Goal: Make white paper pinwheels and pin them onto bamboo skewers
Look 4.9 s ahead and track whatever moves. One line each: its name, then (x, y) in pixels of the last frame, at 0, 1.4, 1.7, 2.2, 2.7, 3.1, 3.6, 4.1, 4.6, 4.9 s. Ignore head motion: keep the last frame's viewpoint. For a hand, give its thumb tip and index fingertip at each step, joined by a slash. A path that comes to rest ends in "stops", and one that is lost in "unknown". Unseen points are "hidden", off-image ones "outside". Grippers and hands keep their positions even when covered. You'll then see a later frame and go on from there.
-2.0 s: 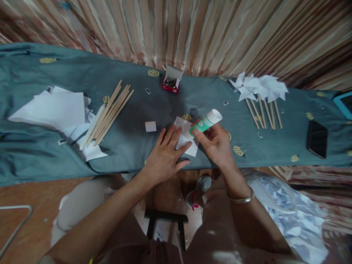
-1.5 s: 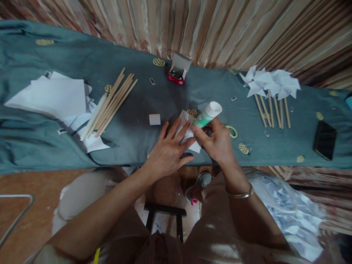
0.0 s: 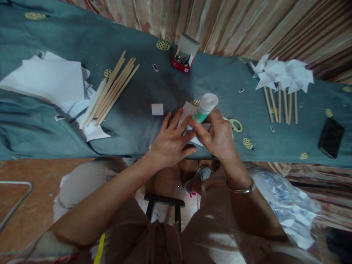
green and white glue stick: (204, 109) (213, 109) (211, 107) (205, 109) (204, 114) (208, 113) (213, 110) (213, 106) (205, 106) (201, 108)
right hand: (190, 122)/(196, 119) (198, 121)/(201, 118) (196, 119)/(201, 118) (193, 121)/(197, 119) (195, 125)/(198, 123) (197, 125)/(200, 121) (199, 123)/(201, 120) (197, 119)/(203, 119) (193, 119)/(197, 117) (191, 121)/(194, 118)

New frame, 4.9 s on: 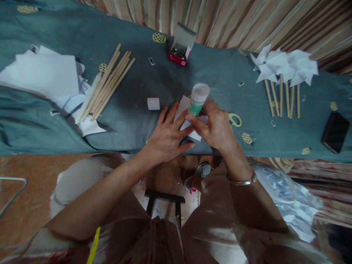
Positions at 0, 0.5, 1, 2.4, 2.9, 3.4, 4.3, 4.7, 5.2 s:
green and white glue stick: (197, 101) (242, 102) (239, 103) (214, 110) (209, 112) (179, 98) (159, 99) stops
white glue stick cap: (153, 103) (153, 103) (155, 106) (184, 118) (182, 119) (156, 107) (139, 107) stops
white paper pinwheel square: (189, 118) (195, 118) (203, 123) (203, 123) (203, 123) (203, 123) (199, 118) (201, 116) (202, 127)
left hand: (194, 146)/(196, 129) (192, 144)/(197, 126) (160, 111)/(162, 100) (192, 126)/(189, 111) (193, 126)/(189, 115) (172, 110)/(167, 101) (191, 137)/(193, 134) (190, 137)/(190, 136) (191, 146)/(194, 143)
right hand: (187, 115)/(191, 112) (233, 103)/(230, 106) (242, 100)/(230, 104) (215, 113)/(211, 112) (207, 115)/(202, 116) (217, 114)/(212, 110) (207, 132)/(198, 127) (208, 135)/(201, 129) (199, 142)/(198, 143)

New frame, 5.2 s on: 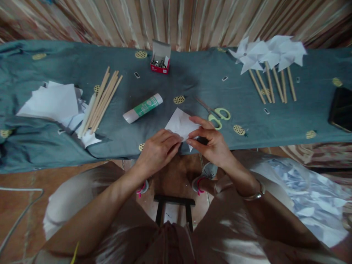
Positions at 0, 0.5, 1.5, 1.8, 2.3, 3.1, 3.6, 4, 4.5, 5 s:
left hand: (180, 145)/(182, 142) (181, 144)/(184, 141) (181, 141)/(185, 139) (180, 140)/(185, 139) (180, 140)/(184, 139) (180, 142)/(183, 140) (170, 133)/(174, 133) (182, 144)/(181, 141) (180, 146)/(178, 147) (180, 147)/(183, 143)
right hand: (188, 141)/(187, 142) (187, 137)/(186, 140) (187, 137)/(187, 139) (188, 136)/(186, 135) (190, 137)/(181, 134) (196, 133)/(188, 121) (199, 131)/(190, 124) (197, 134)/(189, 128) (193, 144)/(189, 141) (188, 138)/(186, 140)

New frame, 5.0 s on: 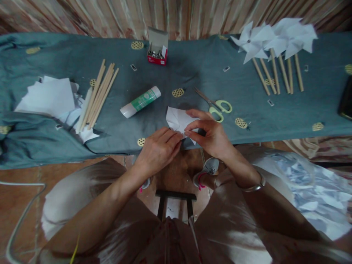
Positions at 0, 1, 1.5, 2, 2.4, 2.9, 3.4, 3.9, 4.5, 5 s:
left hand: (179, 142)/(183, 137) (179, 141)/(184, 138) (180, 140)/(184, 138) (180, 140)/(184, 138) (179, 140)/(184, 138) (179, 140)/(184, 138) (179, 140)/(183, 138) (168, 131)/(173, 130) (182, 139)/(181, 136) (178, 141)/(176, 141)
right hand: (187, 132)/(185, 134) (186, 132)/(185, 131) (186, 132)/(184, 133) (186, 132)/(180, 129) (187, 134)/(179, 132) (186, 136)/(174, 132) (196, 133)/(182, 123) (200, 125)/(188, 115) (198, 126)/(188, 120) (199, 133)/(190, 126)

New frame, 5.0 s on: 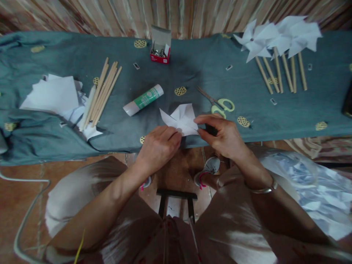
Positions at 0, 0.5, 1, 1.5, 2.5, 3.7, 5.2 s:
left hand: (181, 139)/(179, 139) (180, 142)/(178, 143) (182, 143)/(186, 136) (183, 144)/(186, 140) (183, 143)/(186, 140) (182, 143)/(187, 141) (169, 131)/(176, 129)
right hand: (201, 131)/(193, 124) (196, 138)/(192, 137) (189, 130)/(187, 133) (189, 129)/(187, 132) (188, 129)/(188, 131) (191, 133)/(182, 130) (201, 121)/(194, 107)

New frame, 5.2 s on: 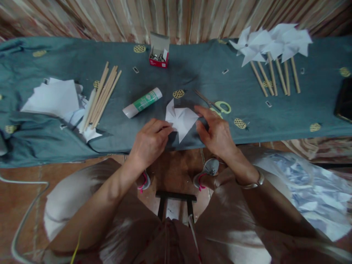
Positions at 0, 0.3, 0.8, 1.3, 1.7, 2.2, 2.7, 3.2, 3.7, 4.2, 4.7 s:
white paper pinwheel square: (180, 120) (178, 120) (177, 122) (178, 124) stops
left hand: (168, 133)/(174, 131) (179, 139)/(179, 133) (180, 139)/(179, 138) (177, 140)/(176, 141) (177, 141)/(176, 142) (179, 145)/(179, 144) stops
right hand: (199, 123)/(192, 109) (194, 125)/(191, 112) (195, 125)/(190, 115) (200, 127)/(192, 120) (194, 136)/(190, 132) (187, 135)/(186, 137) (187, 133)/(185, 136) (187, 134)/(184, 133) (187, 134)/(183, 134) (186, 136)/(178, 135) (187, 138)/(176, 135)

